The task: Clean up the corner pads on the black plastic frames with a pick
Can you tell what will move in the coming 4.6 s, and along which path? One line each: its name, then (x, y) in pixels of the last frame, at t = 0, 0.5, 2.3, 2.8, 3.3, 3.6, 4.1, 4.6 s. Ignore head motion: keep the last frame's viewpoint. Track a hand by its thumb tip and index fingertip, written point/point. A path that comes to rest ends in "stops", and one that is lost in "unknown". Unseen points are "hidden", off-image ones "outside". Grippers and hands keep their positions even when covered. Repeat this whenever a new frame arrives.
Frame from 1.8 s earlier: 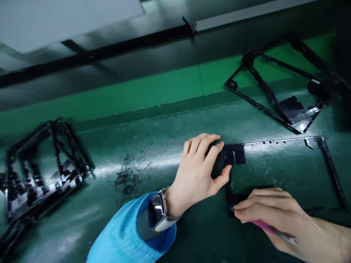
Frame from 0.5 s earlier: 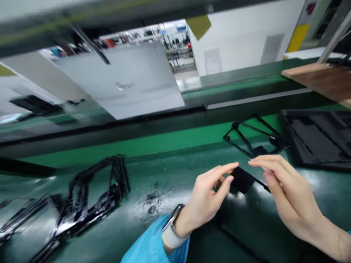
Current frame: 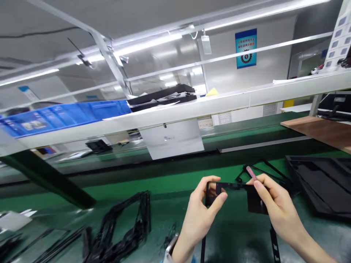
black plastic frame: (239, 230) (244, 234) (252, 237) (250, 238) stops
pink-handled metal pick: (254, 178) (265, 193) (261, 189) (261, 189) (263, 189) (269, 194) (266, 193) (263, 192)
left hand: (226, 190)/(219, 181) (222, 194)/(226, 199) (216, 206)/(210, 222) (215, 208)/(209, 226) (216, 206)/(206, 224) stops
right hand: (253, 184)/(247, 192) (263, 198)/(256, 202) (261, 192)/(260, 204) (259, 190)/(257, 205) (264, 192)/(260, 203) (266, 199)/(265, 206) unknown

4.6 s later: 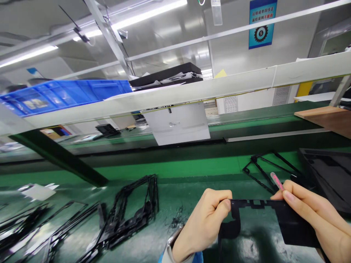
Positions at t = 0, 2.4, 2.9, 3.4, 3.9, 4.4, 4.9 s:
black plastic frame: (266, 237) (251, 249) outside (221, 262) (220, 256) stops
pink-handled metal pick: (281, 188) (289, 217) (277, 222) (264, 222) (256, 215) stops
left hand: (229, 200)/(216, 214) (237, 192)/(238, 202) (253, 243)/(254, 224) outside/(252, 227) outside/(248, 226) outside/(249, 228) outside/(249, 229)
right hand: (281, 190)/(280, 203) (290, 226)/(289, 232) (271, 215)/(270, 233) (258, 226)/(258, 228) (254, 220)/(254, 226) (254, 222)/(255, 227) (254, 224)/(255, 228)

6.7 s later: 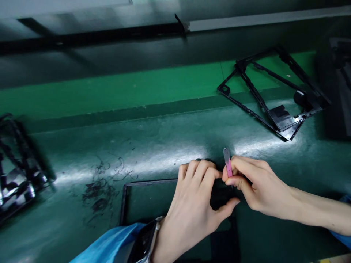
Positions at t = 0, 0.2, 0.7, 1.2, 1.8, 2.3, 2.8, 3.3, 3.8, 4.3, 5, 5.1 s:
left hand: (228, 194)/(221, 186) (228, 191)/(223, 184) (227, 190)/(222, 185) (227, 190)/(223, 182) (226, 190)/(223, 183) (227, 190)/(223, 182) (227, 190)/(223, 184) (228, 190)/(223, 182) (227, 191)/(223, 182) (228, 190)/(223, 184) (232, 195)/(223, 183) (237, 202)/(224, 183)

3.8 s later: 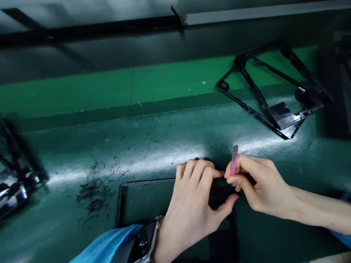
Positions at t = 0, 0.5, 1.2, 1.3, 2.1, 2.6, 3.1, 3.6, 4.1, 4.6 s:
black plastic frame: (177, 222) (177, 223) (177, 222) (177, 222) (177, 222) (176, 222) (177, 222) (181, 219) (188, 216) (185, 218)
pink-handled metal pick: (233, 167) (231, 168) (233, 168) (232, 168) (233, 169) (234, 169) (245, 159) (255, 166) (246, 176) (246, 186)
left hand: (227, 190)/(222, 181) (227, 190)/(222, 183) (231, 194)/(222, 183) (236, 201)/(223, 183) (233, 196)/(223, 182) (233, 197)/(223, 184) (234, 198)/(222, 180) (231, 198)/(221, 181) (235, 194)/(219, 181) (231, 195)/(219, 181)
right hand: (233, 173)/(237, 183) (232, 174)/(236, 186) (234, 174)/(237, 184) (234, 174)/(238, 186) (234, 175)/(238, 187) (234, 176)/(238, 188) (235, 171)/(236, 176) (241, 173)/(235, 181) (244, 182)/(243, 192) (250, 184)/(241, 197)

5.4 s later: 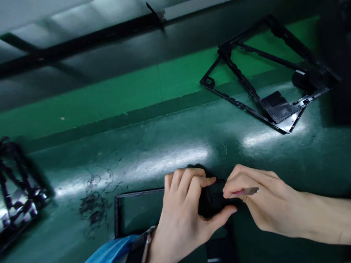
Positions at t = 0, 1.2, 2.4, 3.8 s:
black plastic frame: (175, 229) (175, 229) (174, 229) outside
pink-handled metal pick: (239, 193) (233, 189) (236, 188) (237, 177)
left hand: (228, 200)/(212, 185) (230, 199)/(213, 188) (230, 199)/(213, 186) (166, 176)/(175, 161)
right hand: (251, 189)/(233, 206) (241, 190)/(232, 209) (242, 188)/(235, 205) (253, 209)/(229, 194)

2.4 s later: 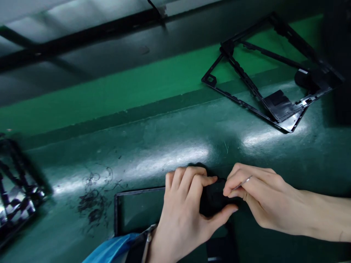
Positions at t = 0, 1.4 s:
black plastic frame: (175, 227) outside
pink-handled metal pick: (237, 187) (241, 176)
left hand: (231, 198)/(214, 185) (168, 174)/(177, 159)
right hand: (243, 187)/(236, 204) (257, 208)/(233, 192)

